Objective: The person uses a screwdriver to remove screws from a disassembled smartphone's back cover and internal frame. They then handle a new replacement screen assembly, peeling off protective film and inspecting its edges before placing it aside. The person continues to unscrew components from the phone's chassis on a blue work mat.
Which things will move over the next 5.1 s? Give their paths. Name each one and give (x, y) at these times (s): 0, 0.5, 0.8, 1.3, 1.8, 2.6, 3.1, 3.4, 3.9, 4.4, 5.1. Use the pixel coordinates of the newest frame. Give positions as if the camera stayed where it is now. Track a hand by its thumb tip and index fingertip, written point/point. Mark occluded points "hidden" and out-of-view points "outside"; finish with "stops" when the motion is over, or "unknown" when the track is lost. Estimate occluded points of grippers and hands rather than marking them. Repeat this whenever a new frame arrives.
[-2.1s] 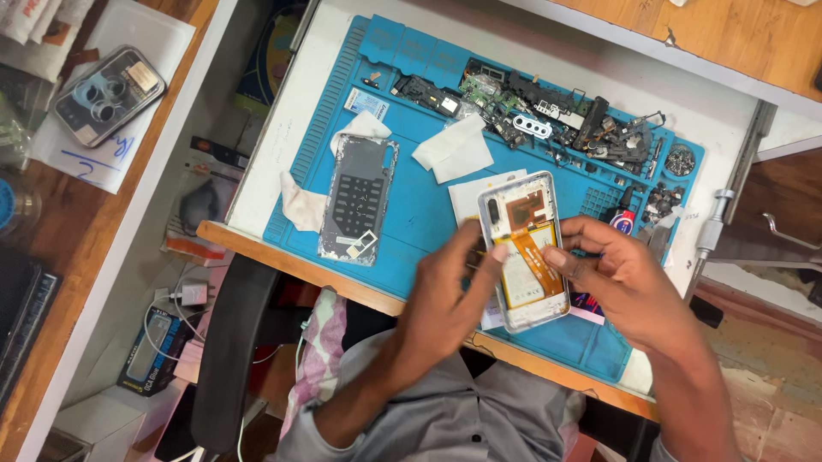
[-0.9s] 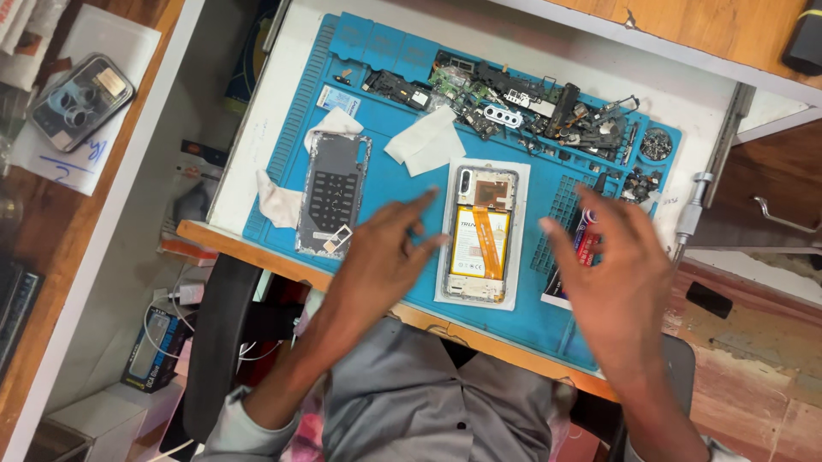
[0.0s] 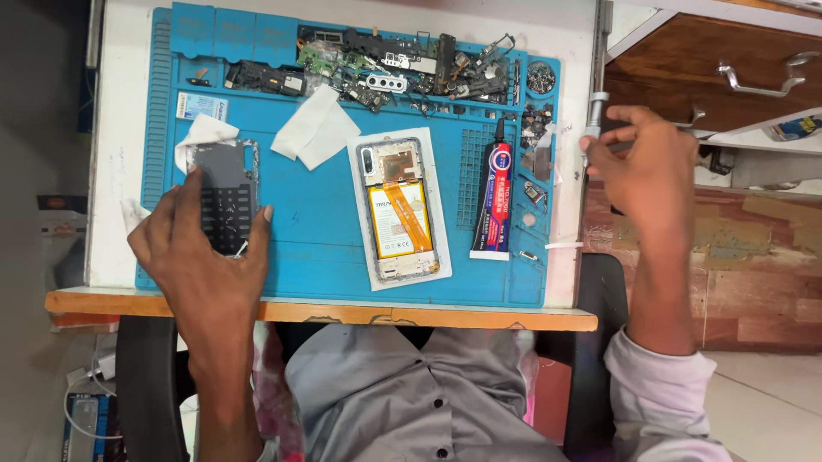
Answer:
grey phone back cover: (225, 203) (252, 200) (266, 195) (285, 189) stops
silver precision screwdriver: (593, 128) (614, 175) (605, 171) (712, 235) (679, 236) (587, 208) (259, 156) (287, 134) (280, 140) (286, 127) (270, 146)
left hand: (267, 217)/(195, 180) (292, 221)/(206, 162) (302, 219)/(225, 157) (288, 219)/(262, 165) (254, 177)/(247, 152) (256, 180)/(254, 176) (250, 176)/(234, 156) (242, 174)/(235, 156) (229, 182)/(237, 161) (251, 173)/(242, 146) (275, 184)/(265, 168)
right hand: (590, 144)/(610, 116) (580, 182)/(597, 164) (585, 166)/(599, 159) (684, 238)/(666, 235) (629, 229)/(645, 212) (575, 186)/(568, 172) (277, 127)/(252, 56) (301, 112)/(301, 38) (299, 131)/(283, 44) (300, 114)/(299, 47) (278, 140)/(276, 63)

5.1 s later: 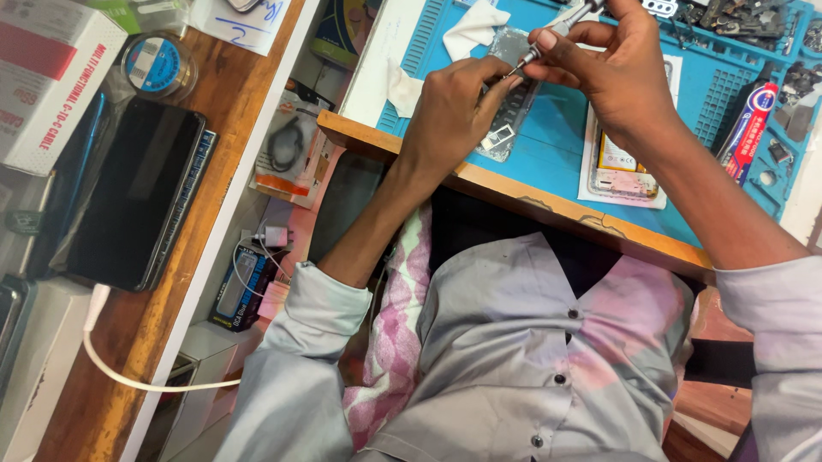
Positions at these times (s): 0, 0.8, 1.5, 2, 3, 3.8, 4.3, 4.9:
silver precision screwdriver: (560, 27) (563, 26) (561, 22) (573, 17) (752, 79) (746, 80) (754, 77) (679, 77)
left hand: (518, 81)/(511, 70) (512, 76)/(507, 66) (503, 76)/(501, 65) (498, 78)/(501, 65) (602, 137)/(655, 91) (607, 132)/(630, 97) (593, 126)/(618, 103) (598, 126)/(610, 107)
right hand: (545, 40)/outside (553, 32)/outside (547, 31)/outside (550, 33)/outside (728, 80)/(804, 32) (719, 82)/(805, 27) (727, 80)/(793, 29) (631, 103)/(646, 72)

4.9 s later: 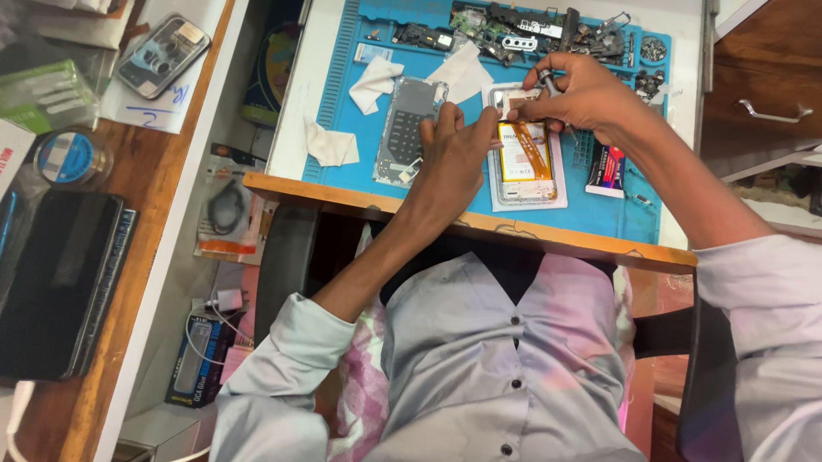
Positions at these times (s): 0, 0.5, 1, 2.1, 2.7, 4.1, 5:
silver precision screwdriver: (551, 89) (549, 87) (586, 75) (592, 74) (592, 66) (561, 82) (571, 77)
left hand: (490, 143)/(495, 125) (498, 147)/(501, 120) (502, 150)/(508, 116) (495, 147)/(505, 112) (494, 150)/(506, 115) (496, 149)/(506, 116) (503, 146)/(495, 146)
right hand: (516, 117)/(524, 88) (516, 114)/(528, 89) (583, 73)/(603, 34) (585, 73)/(608, 33) (584, 75)/(613, 22) (565, 92)/(551, 50) (562, 89)/(579, 27)

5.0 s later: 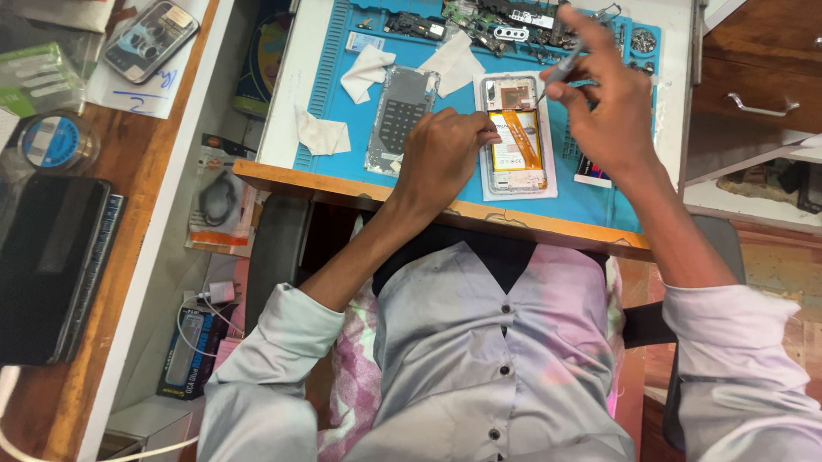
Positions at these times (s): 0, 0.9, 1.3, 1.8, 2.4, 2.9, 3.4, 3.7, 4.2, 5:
silver precision screwdriver: (565, 68) (542, 89) (543, 88) (547, 85) (563, 72) (552, 72) (544, 74) stops
right hand: (556, 81)/(574, 18) (516, 110)/(562, 42) (520, 110)/(565, 38) (521, 106)/(570, 33) (543, 87)/(596, 27) (546, 82)/(578, 26) (539, 84)/(561, 21) (529, 89)/(536, 40) (531, 85)/(537, 32) (524, 91)/(540, 31)

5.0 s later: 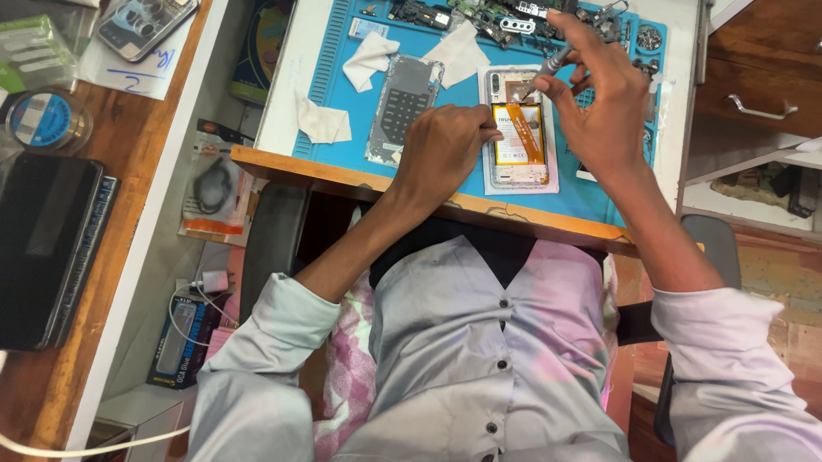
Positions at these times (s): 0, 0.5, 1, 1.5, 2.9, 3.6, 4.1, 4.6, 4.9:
silver precision screwdriver: (550, 67) (550, 68) (552, 76) (548, 78) (558, 62) (530, 68) (507, 65) stops
left hand: (501, 134)/(485, 133) (503, 133)/(489, 128) (503, 129)/(492, 128) (503, 131)/(492, 127) (492, 118)/(482, 120) (489, 126)/(480, 130) (485, 126)/(482, 129) stops
right hand: (533, 82)/(553, 19) (534, 80)/(556, 17) (532, 96)/(580, 20) (527, 98)/(574, 23) (541, 75)/(585, 12) (514, 83)/(545, 9) (518, 72)/(496, 19) (516, 73)/(495, 31) (510, 79)/(493, 32)

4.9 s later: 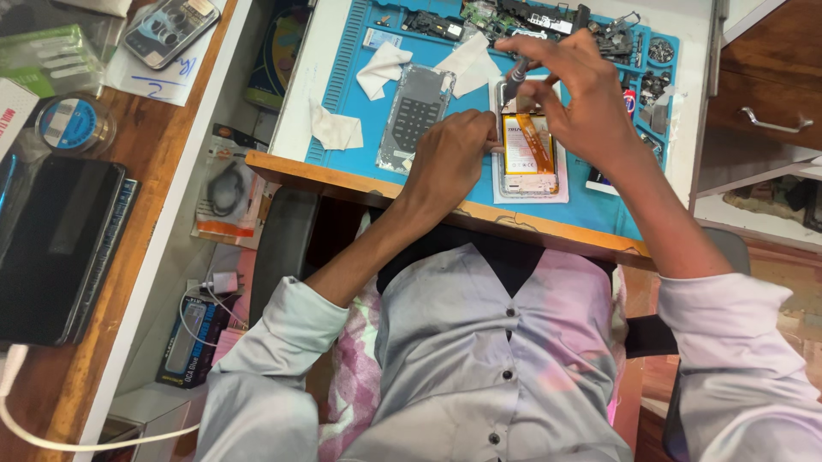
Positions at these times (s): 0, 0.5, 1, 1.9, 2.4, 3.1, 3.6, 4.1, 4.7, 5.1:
silver precision screwdriver: (516, 77) (514, 72) (530, 64) (562, 80) (559, 83) (557, 84) (543, 102) (537, 115) (535, 115) (539, 122)
left hand: (492, 138)/(487, 137) (491, 143)/(493, 136) (503, 149)/(490, 147) (502, 150)/(489, 148) (504, 151)/(491, 149) (499, 157)/(490, 145) (482, 171)/(482, 153) (477, 179)/(477, 164) stops
right hand: (521, 87)/(505, 42) (517, 82)/(501, 38) (533, 64)/(531, 23) (523, 113)/(532, 79) (517, 112)/(539, 86) (516, 118)/(515, 79) (510, 139)/(508, 108) (510, 151)/(506, 120) (496, 148)/(498, 115) (502, 158)/(501, 115)

